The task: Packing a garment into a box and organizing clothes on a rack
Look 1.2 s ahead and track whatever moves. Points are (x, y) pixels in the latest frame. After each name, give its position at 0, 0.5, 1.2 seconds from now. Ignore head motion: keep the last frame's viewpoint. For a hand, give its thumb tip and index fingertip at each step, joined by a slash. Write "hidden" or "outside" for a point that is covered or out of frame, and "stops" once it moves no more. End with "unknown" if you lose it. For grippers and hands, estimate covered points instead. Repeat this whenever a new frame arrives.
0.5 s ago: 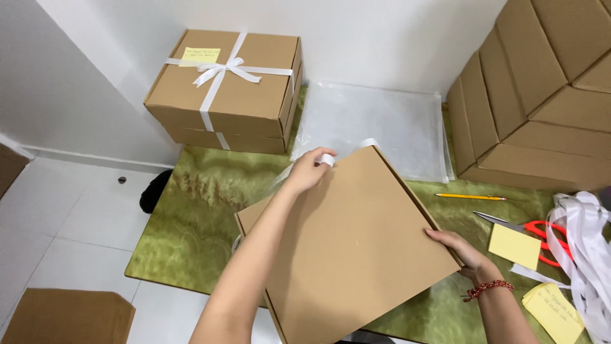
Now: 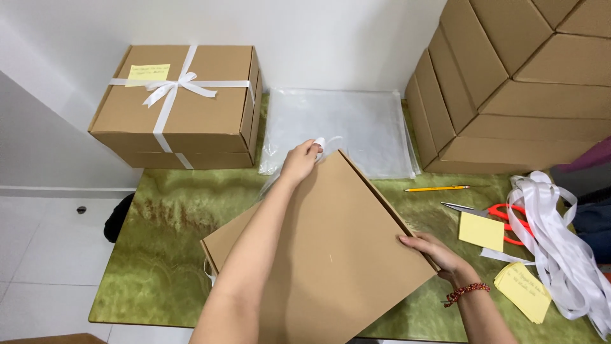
plain brown cardboard box: (323, 253) (388, 234) (375, 237)
single long white ribbon: (319, 145) (238, 178) (198, 223)
left hand: (317, 146)/(324, 145) (242, 183)/(243, 176) (231, 231)/(210, 220)
right hand: (399, 240)/(393, 247) (474, 246)/(463, 251) (458, 250)/(448, 254)

